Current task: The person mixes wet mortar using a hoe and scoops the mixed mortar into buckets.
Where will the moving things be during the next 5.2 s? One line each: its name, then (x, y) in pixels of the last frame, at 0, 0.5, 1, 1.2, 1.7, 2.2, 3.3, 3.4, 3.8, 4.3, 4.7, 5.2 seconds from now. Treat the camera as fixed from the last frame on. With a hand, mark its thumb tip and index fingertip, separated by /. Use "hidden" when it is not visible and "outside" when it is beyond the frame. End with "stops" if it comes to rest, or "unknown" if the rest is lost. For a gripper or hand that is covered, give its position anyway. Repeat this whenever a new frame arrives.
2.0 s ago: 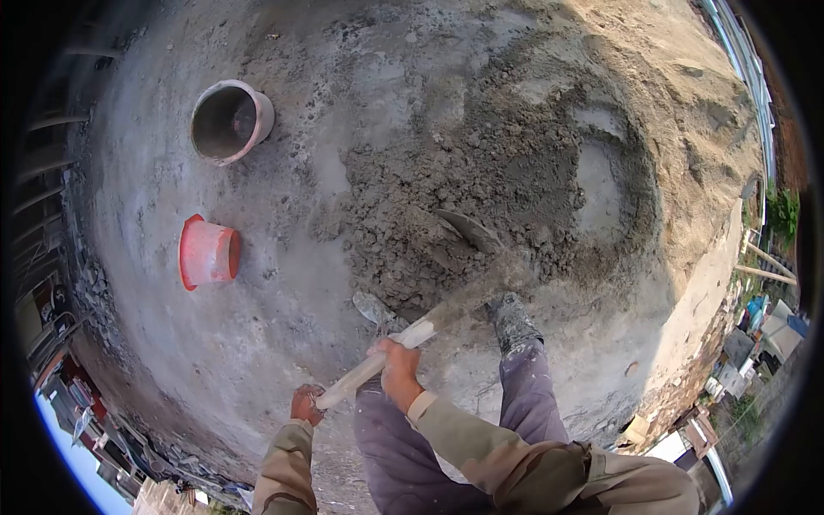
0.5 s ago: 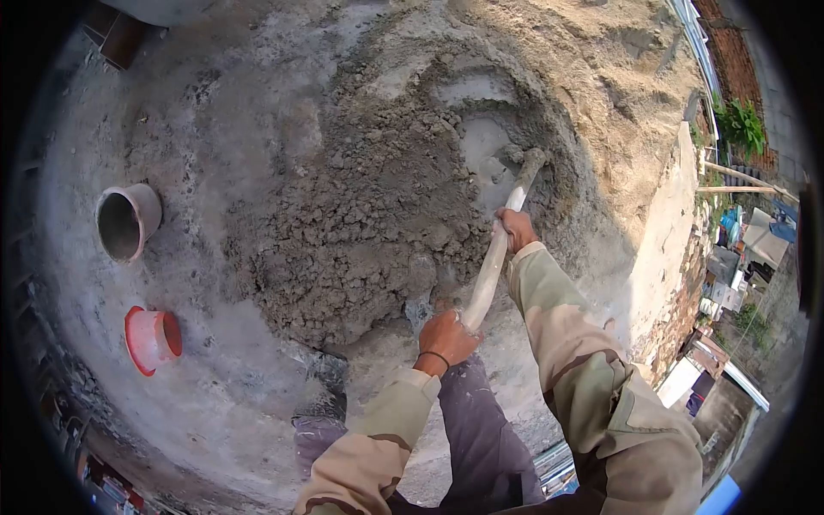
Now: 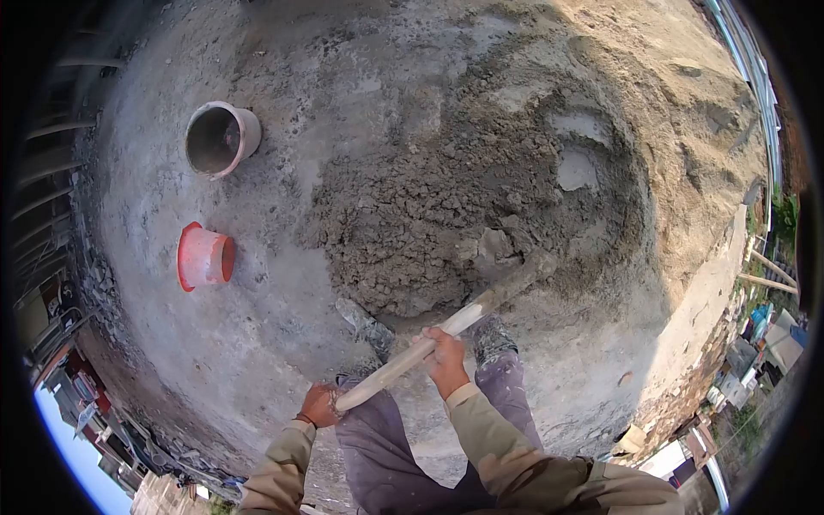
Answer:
wooden-handled hoe: (453, 327) (393, 312) (318, 203) (306, 189) (394, 297) (416, 304) (354, 322) (353, 344) (378, 382) (332, 301) (269, 298) (351, 263)
left hand: (346, 411)/(346, 398) (347, 424)/(339, 426) (362, 332)/(355, 322) (334, 271)/(327, 263) (456, 428)/(446, 418) (447, 428)/(441, 416) (371, 468)/(371, 444) (344, 482)/(343, 463) (324, 425)/(316, 410) (357, 418)/(351, 418) (361, 352)/(360, 356) (466, 272)/(467, 274)
right hand: (429, 330)/(436, 328) (376, 319)/(379, 321) (295, 185)/(310, 185) (301, 158)/(310, 164) (375, 325)/(384, 324) (390, 327)/(399, 325) (368, 305)/(373, 302) (355, 340)/(367, 333) (316, 391)/(322, 387) (337, 298)/(337, 299) (262, 301)/(272, 300) (336, 270)/(349, 265)

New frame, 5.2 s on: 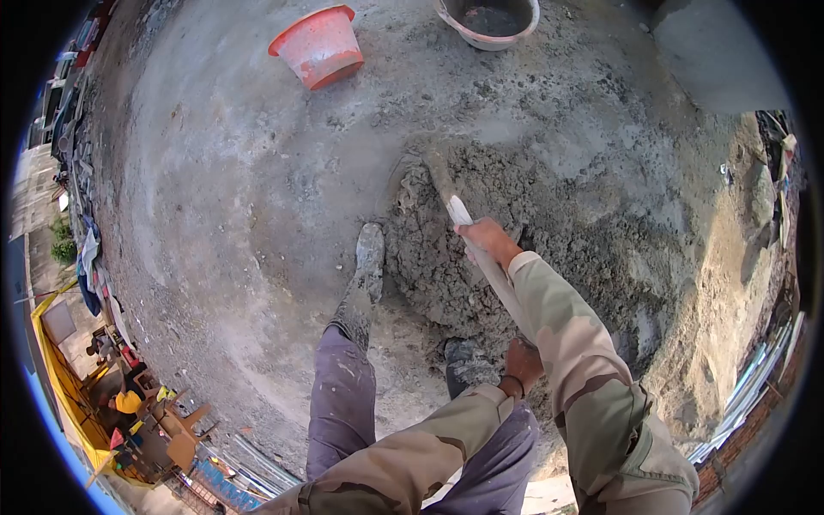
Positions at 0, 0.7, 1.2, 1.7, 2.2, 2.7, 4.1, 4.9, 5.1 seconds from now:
wooden-handled hoe: (474, 239) (610, 229) (514, 311) (420, 358) (472, 295) (540, 147) (446, 288) (517, 318) (535, 342)
left hand: (545, 355)/(539, 355) (533, 410)/(525, 391) (495, 467)/(463, 453) (263, 342)/(270, 329) (343, 389)/(338, 373) (502, 275)/(483, 261) (306, 372)/(299, 363) (432, 418)/(410, 393) (456, 468)/(438, 438)
right hand: (456, 228)/(464, 235) (604, 218)/(602, 221) (504, 283)/(503, 289) (378, 336)/(386, 335) (445, 297)/(447, 299) (534, 126)/(533, 133) (421, 278)/(419, 282) (505, 301)/(502, 305) (515, 317)/(515, 319)

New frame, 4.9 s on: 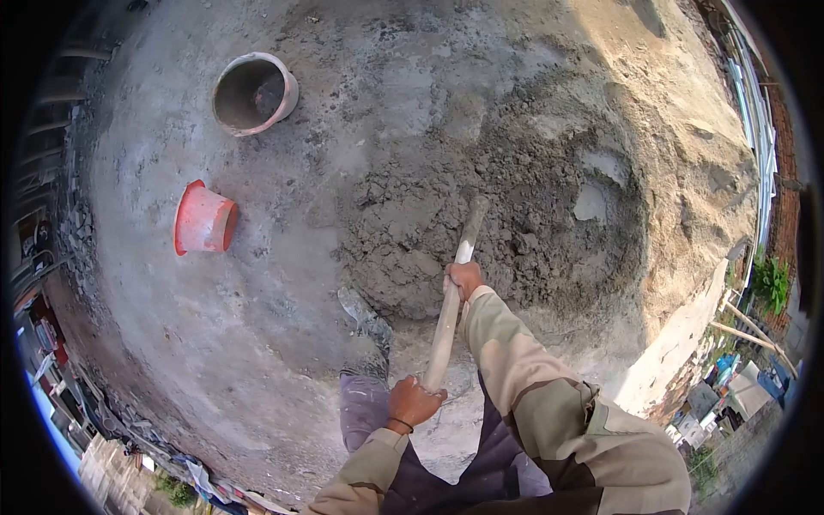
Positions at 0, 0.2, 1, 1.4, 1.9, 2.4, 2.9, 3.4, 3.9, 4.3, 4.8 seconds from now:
wooden-handled hoe: (458, 273) (466, 286) (408, 334) (461, 235) (432, 199) (406, 339) (400, 215) (382, 270) (375, 352) (382, 376) (563, 399)
left hand: (447, 390)/(426, 384) (468, 418)/(446, 404) (326, 445)/(322, 440) (456, 406)/(445, 400) (461, 303)/(441, 306) (335, 425)/(328, 419) (366, 336)/(361, 326) (421, 362)/(415, 367) (328, 466)/(321, 446) (279, 390)/(277, 370) (426, 465)/(426, 440)
right hand: (447, 266)/(449, 269) (451, 276)/(453, 277) (373, 342)/(378, 343) (438, 251)/(443, 250) (436, 195)/(438, 192) (366, 358)/(374, 352) (362, 217)/(371, 217) (378, 262)/(384, 263) (369, 328)/(373, 328) (372, 372)/(376, 371) (586, 373)/(583, 371)

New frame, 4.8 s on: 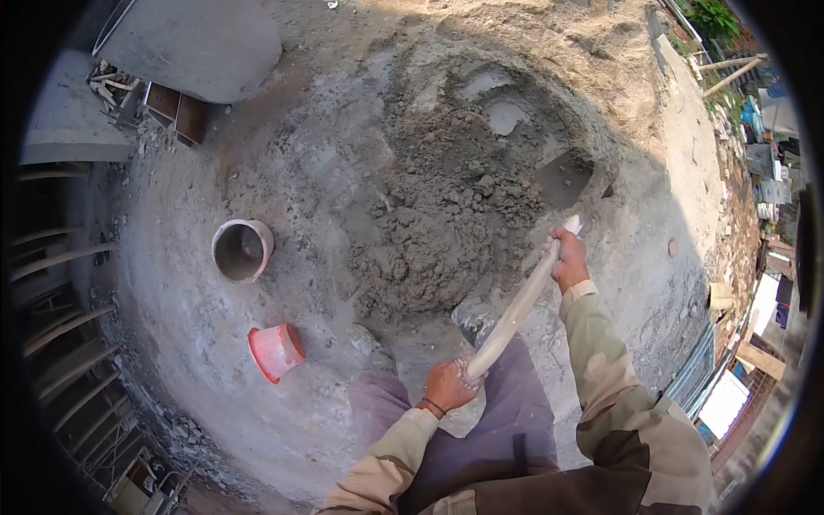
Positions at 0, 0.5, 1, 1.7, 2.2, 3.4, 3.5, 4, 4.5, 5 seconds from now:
wooden-handled hoe: (547, 261) (417, 287) (495, 235) (407, 282) (365, 332) (392, 269) (397, 290) (401, 278) (357, 334) (352, 318)
left hand: (484, 378)/(472, 360) (352, 359)/(344, 348) (401, 299)/(406, 287) (321, 364)/(321, 352) (262, 349)/(262, 342) (380, 384)/(377, 376) (382, 403)/(379, 396) (396, 352)/(387, 352) (279, 412)/(280, 400) (281, 370)/(283, 359)
right hand: (554, 230)/(554, 231) (417, 275)/(417, 280) (497, 214)/(499, 219) (413, 266)/(414, 272) (327, 311)/(333, 312) (381, 264)/(386, 272) (375, 289)/(382, 292) (400, 275)/(410, 275) (354, 323)/(360, 326) (327, 309)/(333, 309)

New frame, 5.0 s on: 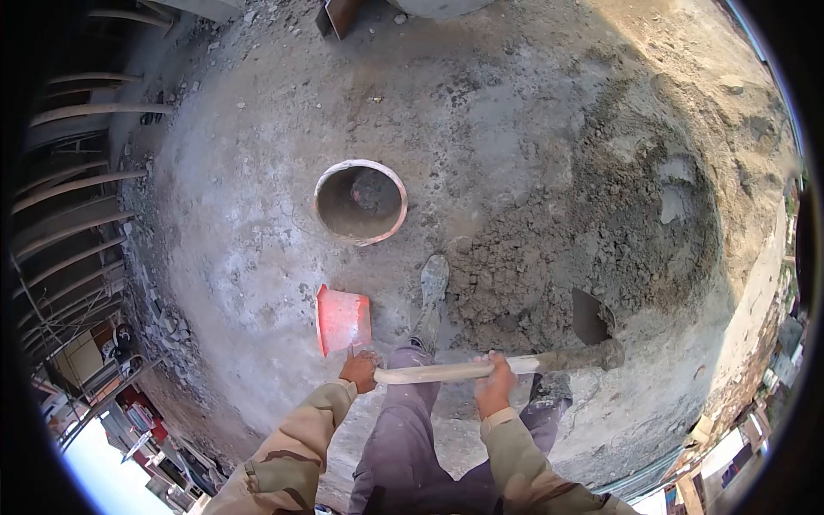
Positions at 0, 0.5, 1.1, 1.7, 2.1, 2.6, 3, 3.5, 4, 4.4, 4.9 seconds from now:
wooden-handled hoe: (505, 367) (516, 319) (507, 318) (528, 315) (651, 287) (577, 317) (610, 358) (490, 259) (564, 277) (680, 335) (604, 353)
pale pink mortar-coated bucket: (360, 202) (360, 202) (408, 173) (476, 153) stops
left hand: (372, 377)/(378, 364) (339, 267)/(327, 275) (388, 215)/(391, 214) (494, 336)/(480, 299) (568, 384)/(563, 365) (564, 412)/(545, 404) (618, 460)/(589, 451) (369, 417)/(368, 389) (428, 358)/(429, 332) (604, 416)/(603, 394) (609, 429)/(591, 425)
right hand: (491, 354)/(495, 354) (518, 296)/(519, 297) (511, 297)/(512, 297) (525, 303)/(527, 306) (650, 273)/(651, 276) (564, 304)/(561, 308) (595, 324)/(597, 326) (479, 246)/(485, 247) (545, 276)/(558, 268) (687, 314)/(686, 314) (589, 327)/(585, 328)

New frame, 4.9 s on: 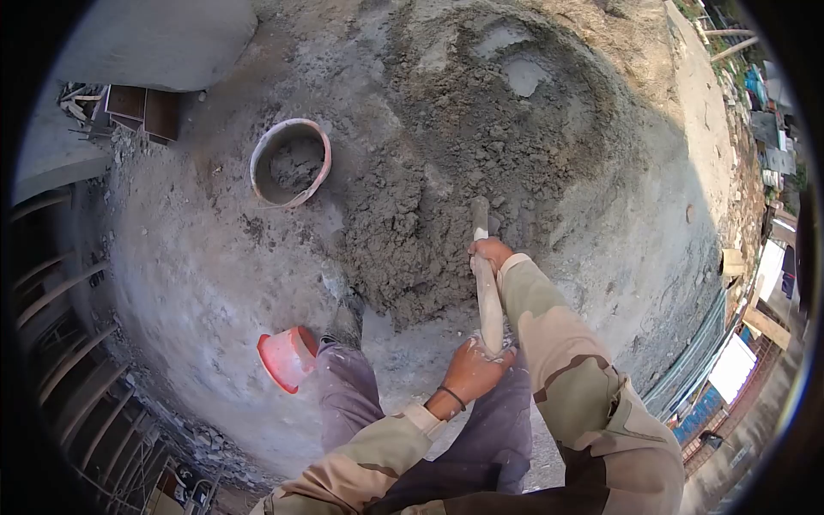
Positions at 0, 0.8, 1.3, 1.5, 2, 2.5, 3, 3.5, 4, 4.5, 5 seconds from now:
wooden-handled hoe: (483, 264) (294, 252) (488, 186) (528, 109) (479, 216) (463, 331) (469, 265) (538, 127) (458, 248) (431, 295) (396, 190)
left hand: (513, 352)/(494, 355) (277, 367)/(269, 353) (406, 345)/(400, 317) (478, 254)/(466, 230) (473, 325)/(459, 315) (393, 386)/(386, 375) (438, 383)/(431, 375) (532, 201)/(515, 190) (414, 357)/(409, 349) (409, 406)/(399, 403) (411, 333)/(397, 328)
right hand: (470, 246)/(470, 248) (255, 269)/(264, 261) (471, 175)/(478, 173) (520, 93)/(524, 98) (471, 209)/(482, 213) (435, 328)/(443, 326) (449, 277)/(454, 280) (531, 108)/(534, 118) (445, 249)/(453, 248) (415, 305)/(422, 304) (378, 190)/(388, 193)

